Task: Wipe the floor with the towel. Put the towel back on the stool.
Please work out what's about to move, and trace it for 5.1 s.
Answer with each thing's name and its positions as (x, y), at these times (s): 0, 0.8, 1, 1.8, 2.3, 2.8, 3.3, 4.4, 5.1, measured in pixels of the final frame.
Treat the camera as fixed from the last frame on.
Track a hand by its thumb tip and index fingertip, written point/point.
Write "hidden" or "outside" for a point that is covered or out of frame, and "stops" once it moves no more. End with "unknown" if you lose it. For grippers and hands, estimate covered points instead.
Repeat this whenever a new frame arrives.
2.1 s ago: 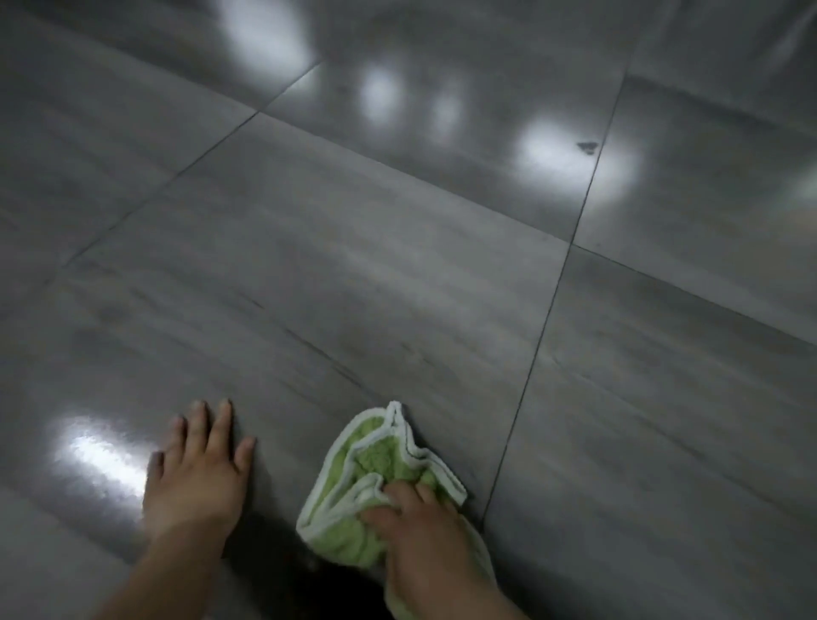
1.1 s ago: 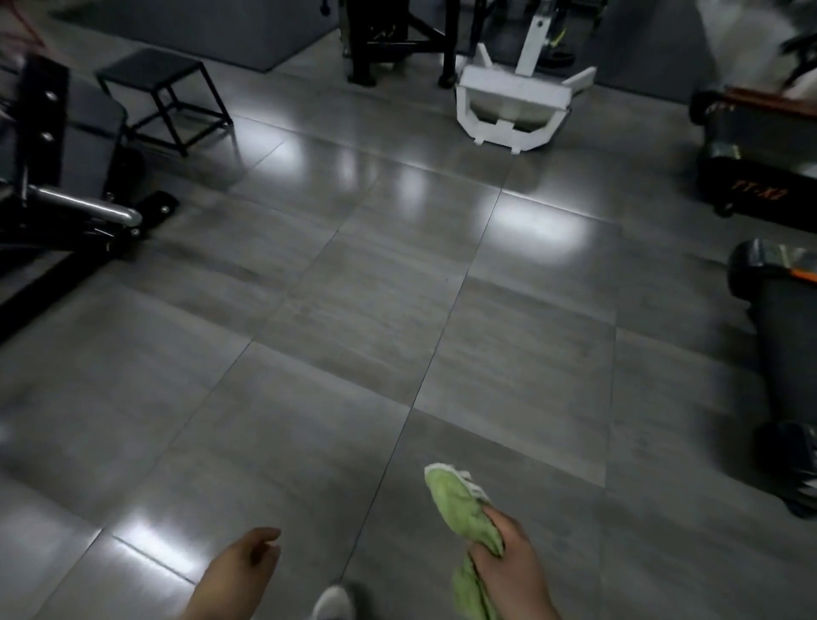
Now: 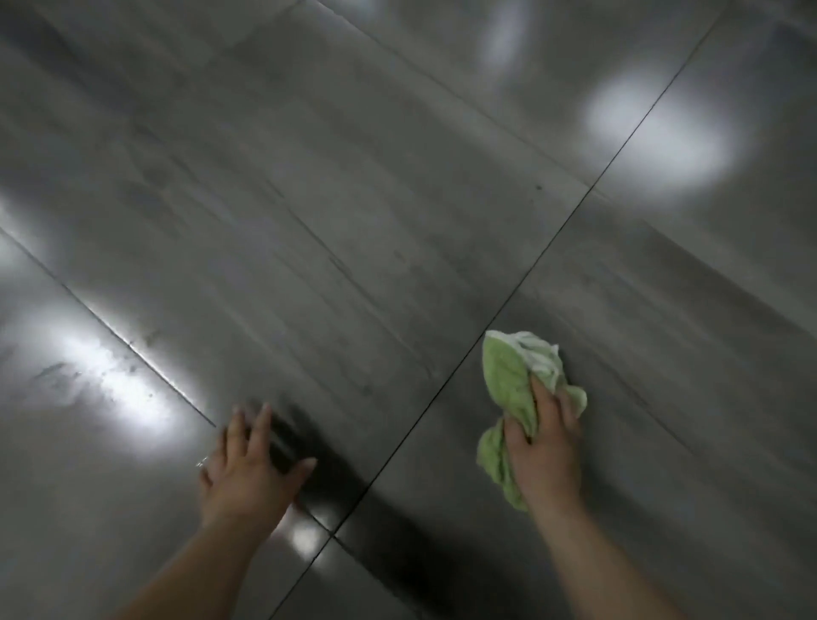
green towel with white trim: (521, 403) (362, 359) (479, 303) (288, 313) (148, 310) (83, 350) (32, 405) outside hidden
left hand: (310, 449)/(260, 394) (301, 433)/(254, 401) (303, 436)/(260, 417) (18, 587)/outside (15, 599)/outside outside outside outside unknown
right hand: (509, 411)/(525, 370) (352, 416)/(338, 368) (455, 339)/(469, 309) (233, 345)/(281, 300) (124, 352)/(146, 300) (94, 394)/(83, 344) (66, 440)/(37, 404) outside unknown

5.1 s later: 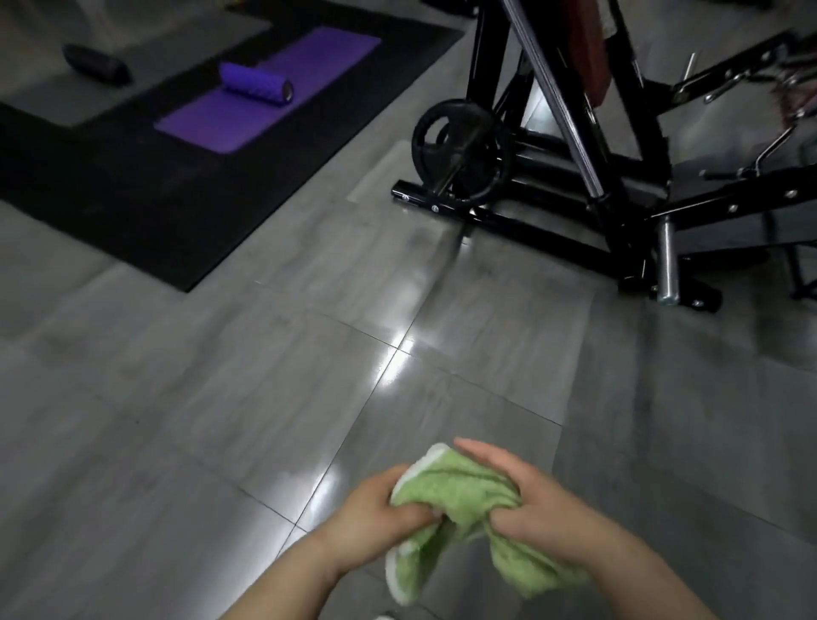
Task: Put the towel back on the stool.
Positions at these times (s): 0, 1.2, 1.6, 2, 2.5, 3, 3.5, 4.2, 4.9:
green towel with white trim: (462, 505) outside outside outside outside outside outside outside outside
left hand: (447, 521)/(447, 491) outside outside outside outside outside outside outside (92, 551)/(131, 545)
right hand: (483, 523)/(444, 445) outside outside outside outside outside outside outside (7, 576)/(12, 613)

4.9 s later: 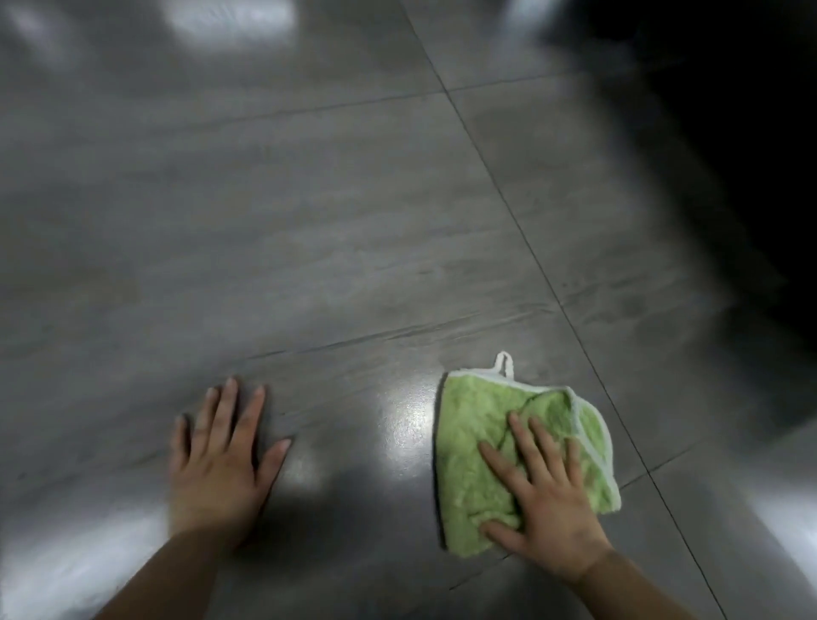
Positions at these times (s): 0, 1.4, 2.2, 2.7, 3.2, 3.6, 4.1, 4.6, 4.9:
green towel with white trim: (521, 454) (534, 439) (547, 400) (467, 437) (520, 506) hidden hidden hidden hidden
left hand: (292, 422)/(265, 400) (263, 431)/(251, 393) (264, 435)/(250, 399) (268, 431)/(249, 388) (266, 454)/(265, 391) unknown
right hand: (478, 524)/(474, 427) (472, 471)/(497, 427) (507, 449)/(516, 394) (443, 502)/(446, 437) (524, 514)/(512, 473) unknown

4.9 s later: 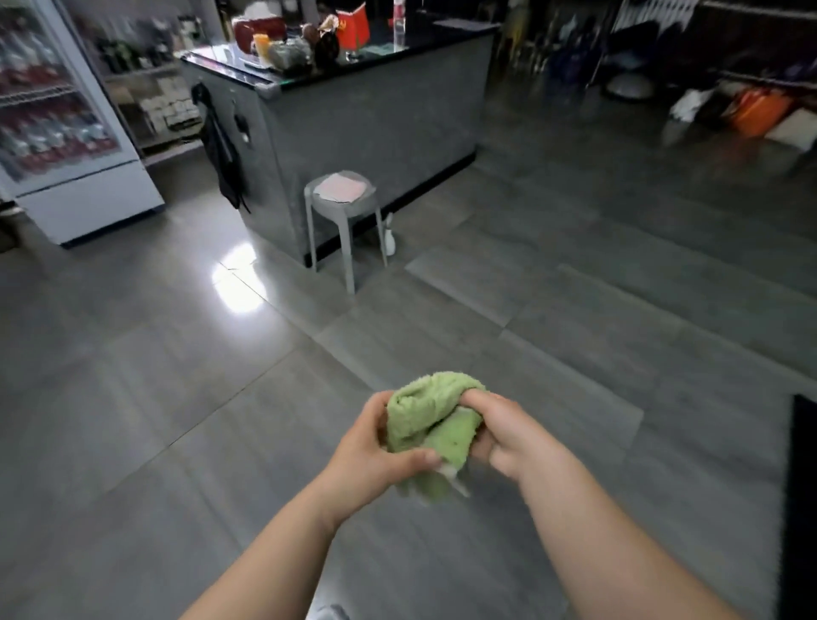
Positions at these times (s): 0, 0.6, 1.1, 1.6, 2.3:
green towel with white trim: (431, 428) (431, 205) (413, 155) (350, 164) (335, 177)
left hand: (439, 465)/(419, 405) (411, 200)/(425, 190) (411, 150)/(401, 159) (348, 156)/(332, 162) (338, 185)/(329, 182)
right hand: (445, 398)/(438, 396) (457, 201)/(466, 214) (421, 145)/(417, 153) (358, 167)/(356, 167) (346, 183)/(334, 179)

